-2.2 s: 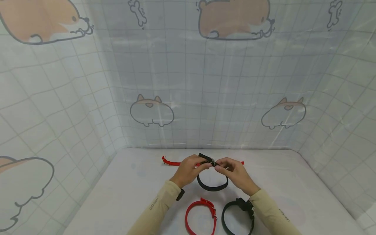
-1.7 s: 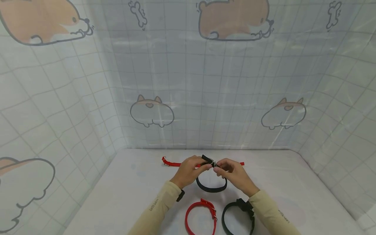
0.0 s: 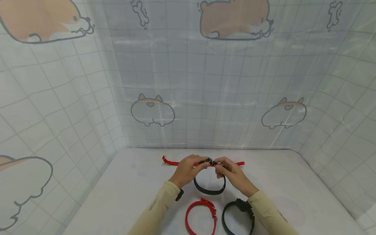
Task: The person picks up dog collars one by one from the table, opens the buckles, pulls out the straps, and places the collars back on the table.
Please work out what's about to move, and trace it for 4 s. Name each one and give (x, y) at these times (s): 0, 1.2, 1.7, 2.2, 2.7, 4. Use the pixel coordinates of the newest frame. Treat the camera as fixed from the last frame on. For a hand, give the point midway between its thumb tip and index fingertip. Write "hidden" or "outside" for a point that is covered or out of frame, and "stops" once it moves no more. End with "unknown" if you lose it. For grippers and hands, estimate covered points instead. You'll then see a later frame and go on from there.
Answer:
black dog collar: (210, 193) (209, 194) (206, 178) (204, 174) stops
left hand: (205, 164) (200, 162) (185, 155) (178, 155) (173, 156) (164, 165)
right hand: (210, 166) (214, 167) (226, 159) (231, 160) (234, 163) (243, 171)

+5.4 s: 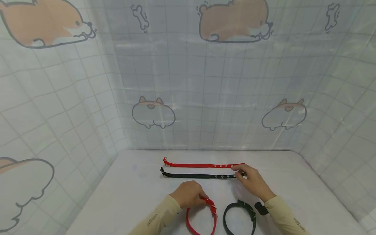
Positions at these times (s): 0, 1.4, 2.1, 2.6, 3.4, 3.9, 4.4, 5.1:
red dog collar: (189, 226) (203, 205) (204, 204) (204, 204) (203, 203) (203, 204) (202, 197) (200, 199)
left hand: (202, 204) (202, 181) (204, 183) (204, 185) (203, 183) (203, 183) (202, 180) (201, 183)
right hand: (230, 173) (206, 182) (206, 185) (205, 185) (206, 183) (207, 184) (209, 180) (210, 183)

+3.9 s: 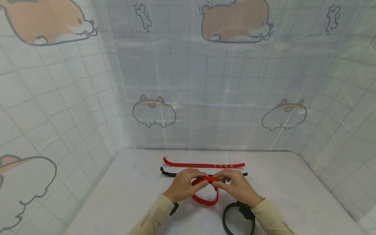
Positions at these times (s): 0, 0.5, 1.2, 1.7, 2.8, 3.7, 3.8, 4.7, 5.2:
red dog collar: (204, 202) (203, 196) (200, 197) (202, 192) (209, 190) (207, 195) (207, 194) (206, 190) (210, 194)
left hand: (204, 182) (202, 179) (201, 182) (204, 182) (206, 176) (207, 185) (207, 184) (200, 173) (204, 175)
right hand: (207, 183) (210, 179) (210, 182) (208, 180) (210, 175) stops

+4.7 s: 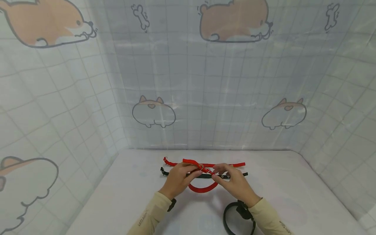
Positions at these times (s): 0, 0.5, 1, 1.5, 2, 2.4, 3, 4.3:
red dog collar: (202, 191) (206, 195) (207, 196) (209, 199) stops

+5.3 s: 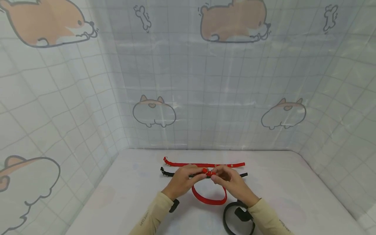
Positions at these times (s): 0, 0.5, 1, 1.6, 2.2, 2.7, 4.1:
red dog collar: (209, 202) (209, 201) (208, 201) (206, 200) (207, 204) (207, 205) (205, 182)
left hand: (202, 176) (201, 174) (201, 172) (198, 170) (200, 173) (200, 175) (186, 159)
right hand: (208, 177) (208, 176) (207, 175) (206, 174) (207, 176) (207, 178) (219, 162)

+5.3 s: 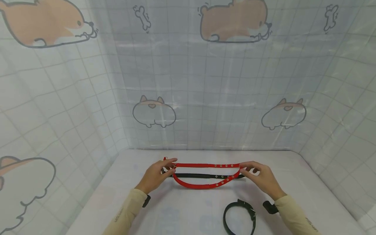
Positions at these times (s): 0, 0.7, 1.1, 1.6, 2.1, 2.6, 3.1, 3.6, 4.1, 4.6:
dark green dog collar: (226, 227) (226, 227) (226, 227) (226, 227) (226, 227) (227, 227) (225, 222) (213, 215) (209, 208) (206, 204)
left hand: (171, 168) (159, 177) (154, 182) (154, 181) (153, 172) (159, 172) (172, 173) (198, 179) (207, 185) (202, 182)
right hand: (236, 170) (245, 185) (246, 192) (243, 189) (238, 204) (237, 206) (229, 194) (217, 187) (212, 184) (213, 181)

